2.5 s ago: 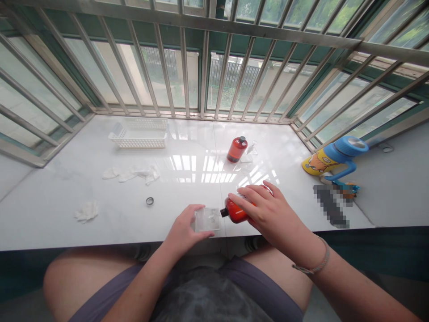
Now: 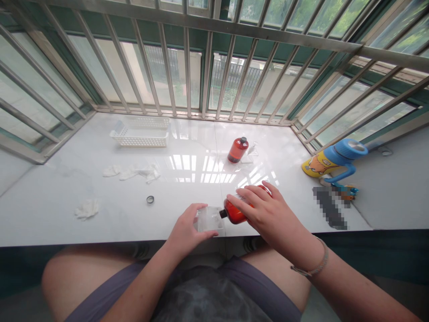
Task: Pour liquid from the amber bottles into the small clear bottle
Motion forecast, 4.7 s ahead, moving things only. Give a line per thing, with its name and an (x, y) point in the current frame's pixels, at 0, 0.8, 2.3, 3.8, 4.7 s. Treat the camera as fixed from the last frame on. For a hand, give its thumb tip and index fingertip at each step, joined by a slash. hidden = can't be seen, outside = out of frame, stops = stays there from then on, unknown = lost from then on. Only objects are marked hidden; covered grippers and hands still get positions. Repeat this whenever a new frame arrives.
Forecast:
large amber bottle: (243, 207) (243, 205) (243, 203) (243, 203) (236, 198)
small clear square bottle: (209, 220) (209, 220) (209, 220) (210, 221) (201, 210)
left hand: (216, 232)/(208, 208) (216, 232)/(208, 208) (216, 231)/(208, 207) (217, 233)/(209, 208) (206, 222)/(197, 202)
right hand: (245, 207)/(229, 198) (249, 205)/(229, 198) (248, 203)/(227, 198) (245, 204)/(227, 199) (228, 208)/(238, 187)

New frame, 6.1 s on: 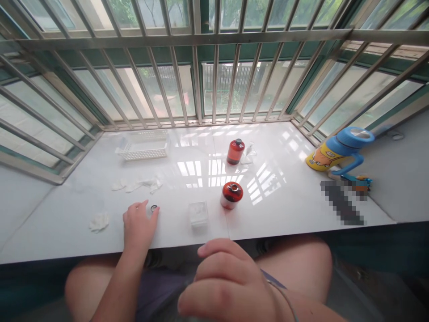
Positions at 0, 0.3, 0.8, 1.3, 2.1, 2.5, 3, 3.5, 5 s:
small black cap: (153, 208) (154, 209) (196, 220) (202, 212) stops
left hand: (156, 208)/(149, 202) (159, 208)/(157, 205) (194, 221)/(191, 211) (194, 222)/(188, 202) (204, 222)/(201, 203) (202, 223)/(200, 203) (205, 224)/(199, 203) (204, 224)/(199, 204) (201, 224)/(199, 201)
right hand: outside (223, 251)/(214, 241) (198, 232)/(197, 214) (203, 216)/(203, 201) (204, 215)/(193, 193) (202, 216)/(198, 194) (200, 225)/(206, 198) (202, 224)/(209, 202) (201, 215)/(197, 211)

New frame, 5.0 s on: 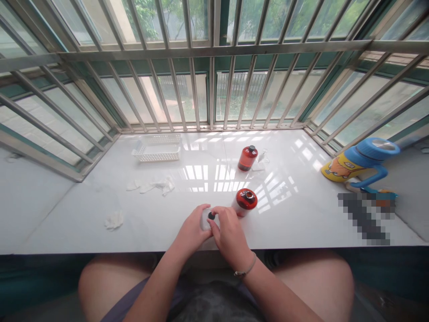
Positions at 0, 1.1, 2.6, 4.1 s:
large amber bottle: (245, 201) (245, 201) (252, 208) (249, 212)
crumpled white tissue: (160, 184) (162, 180) (256, 203) (243, 240)
left hand: (212, 229)/(210, 206) (165, 181)/(164, 176) (256, 219)/(258, 199) (212, 219)/(211, 214)
right hand: (214, 220)/(210, 216) (241, 238)/(238, 231) (254, 209)/(261, 196) (239, 247)/(249, 233)

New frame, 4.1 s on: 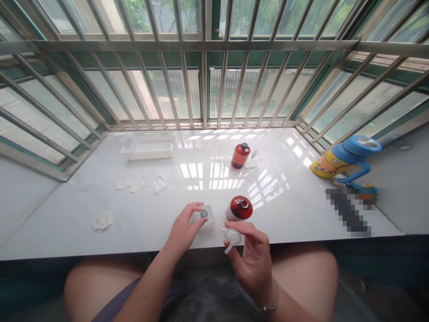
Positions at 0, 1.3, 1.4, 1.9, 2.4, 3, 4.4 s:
small black cap: (204, 213) (205, 213) (205, 213) (189, 207) (185, 209) (191, 209) (192, 210)
crumpled white tissue: (232, 237) (226, 234) (225, 234) (210, 218) stops
left hand: (205, 217)/(203, 212) (206, 220)/(206, 207) (205, 218)/(207, 210) (191, 211)/(191, 204) (187, 213)/(188, 206) (193, 214)/(194, 205) (194, 214)/(195, 208)
right hand: (230, 245)/(239, 230) (224, 242)/(230, 225) (225, 241)/(230, 225) (210, 225)/(217, 211) (205, 220)/(209, 206) (207, 221)/(210, 206) (203, 222)/(214, 205)

